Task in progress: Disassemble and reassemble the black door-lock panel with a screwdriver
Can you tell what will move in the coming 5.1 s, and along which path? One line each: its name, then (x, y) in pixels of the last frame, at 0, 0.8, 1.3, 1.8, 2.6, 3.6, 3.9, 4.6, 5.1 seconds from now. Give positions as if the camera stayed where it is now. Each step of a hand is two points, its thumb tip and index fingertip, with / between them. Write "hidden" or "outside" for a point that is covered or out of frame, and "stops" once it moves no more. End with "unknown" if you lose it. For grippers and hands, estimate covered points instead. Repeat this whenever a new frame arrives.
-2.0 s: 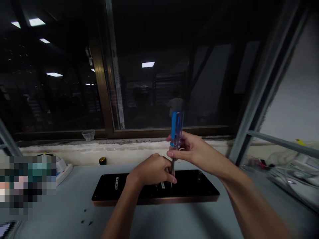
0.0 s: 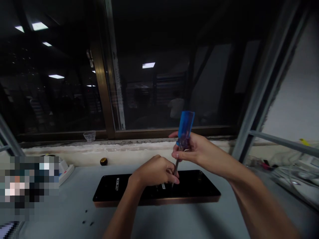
blue-handled screwdriver: (182, 141) (211, 126) (183, 137) (175, 139) (173, 137) (171, 138) (167, 137) (168, 137) (174, 138)
left hand: (179, 184)/(178, 182) (166, 172)/(170, 173) (117, 219)/(123, 223) unknown
right hand: (171, 152)/(168, 139) (185, 136)/(190, 128) (170, 144)/(173, 140) (168, 149)/(167, 141) (168, 149)/(167, 144) (164, 150)/(163, 140) (163, 149)/(167, 124) (163, 149)/(163, 145) (164, 150)/(163, 143)

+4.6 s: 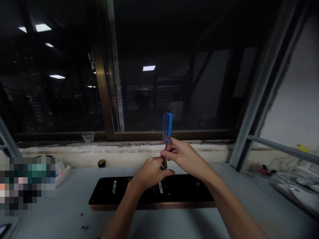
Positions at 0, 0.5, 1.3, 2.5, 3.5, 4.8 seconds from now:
blue-handled screwdriver: (166, 140) (173, 141) (173, 141) (166, 141) (170, 140) (171, 140)
left hand: (172, 172)/(169, 169) (171, 172)/(167, 171) (158, 173)/(167, 176) (171, 174)/(169, 172) (172, 170)/(167, 171) (159, 177)/(164, 180)
right hand: (161, 152)/(161, 148) (162, 153)/(161, 146) (163, 153)/(161, 147) (161, 152)/(161, 151) (162, 150)/(161, 154) (162, 150)/(163, 155)

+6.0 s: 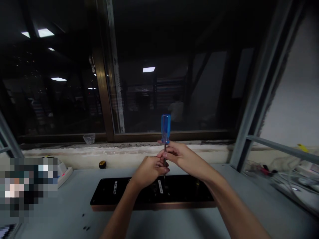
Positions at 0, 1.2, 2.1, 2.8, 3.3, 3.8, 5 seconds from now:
blue-handled screwdriver: (165, 141) (169, 141) (166, 141) (162, 141) (158, 141) (159, 142) (170, 138)
left hand: (169, 171)/(168, 173) (164, 176)/(169, 177) (169, 174)/(170, 174) (170, 175)/(165, 176) (168, 177)/(165, 177) (167, 172)/(167, 173) (160, 178)/(166, 183)
right hand: (161, 153)/(159, 154) (163, 152)/(166, 158) (162, 155)/(158, 150) (159, 155)/(157, 151) (158, 155)/(158, 151) (159, 155)/(157, 149) (165, 148)/(170, 146)

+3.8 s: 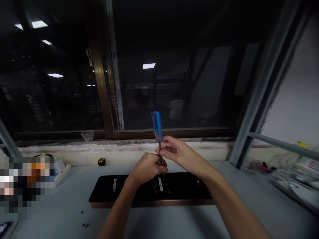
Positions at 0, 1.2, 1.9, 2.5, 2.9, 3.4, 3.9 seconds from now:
blue-handled screwdriver: (159, 139) (170, 135) (166, 137) (168, 136) (167, 137) (164, 137) (164, 137)
left hand: (167, 170)/(167, 170) (160, 175)/(165, 180) (159, 174)/(164, 178) (159, 174)/(164, 179) (159, 175)/(164, 179) (160, 175)/(167, 175) (170, 168)/(165, 168)
right hand: (159, 152)/(157, 146) (166, 145)/(171, 143) (163, 148)/(165, 144) (163, 146)/(166, 143) (162, 146)/(165, 144) (160, 146)/(160, 143) (161, 149)/(160, 146)

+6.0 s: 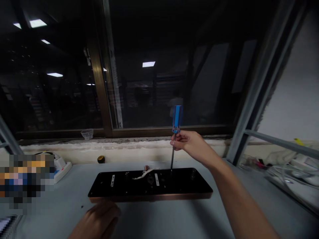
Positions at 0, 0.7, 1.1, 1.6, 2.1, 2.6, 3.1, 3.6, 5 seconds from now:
blue-handled screwdriver: (175, 133) (173, 134) (180, 137) (173, 139) (173, 140) (187, 141) (185, 140) (190, 141) (211, 131)
left hand: (117, 215)/(124, 219) (163, 173)/(172, 173) (172, 179)/(177, 176) (183, 180)/(184, 181) (182, 180)/(185, 182) (188, 184)/(185, 185) (189, 185)/(185, 184) (191, 184)/(185, 184) (176, 183)/(183, 182)
right hand: (170, 143)/(171, 142) (169, 144)/(169, 143) (175, 151)/(178, 151) (170, 155)/(177, 155) (170, 156)/(176, 156) (184, 162)/(183, 161) (179, 160)/(182, 157) (182, 158)/(177, 147) (195, 141)/(194, 131)

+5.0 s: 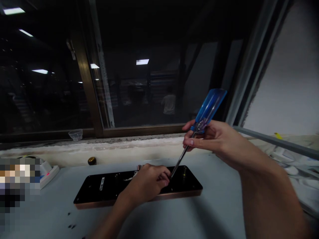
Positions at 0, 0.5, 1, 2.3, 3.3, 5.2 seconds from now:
blue-handled screwdriver: (198, 129) (212, 135) (204, 136) (206, 139) (205, 132) hidden
right hand: (183, 140)/(183, 129) (200, 147)/(200, 138) (195, 148)/(194, 139) (198, 149)/(188, 126) (196, 144)/(194, 137) unknown

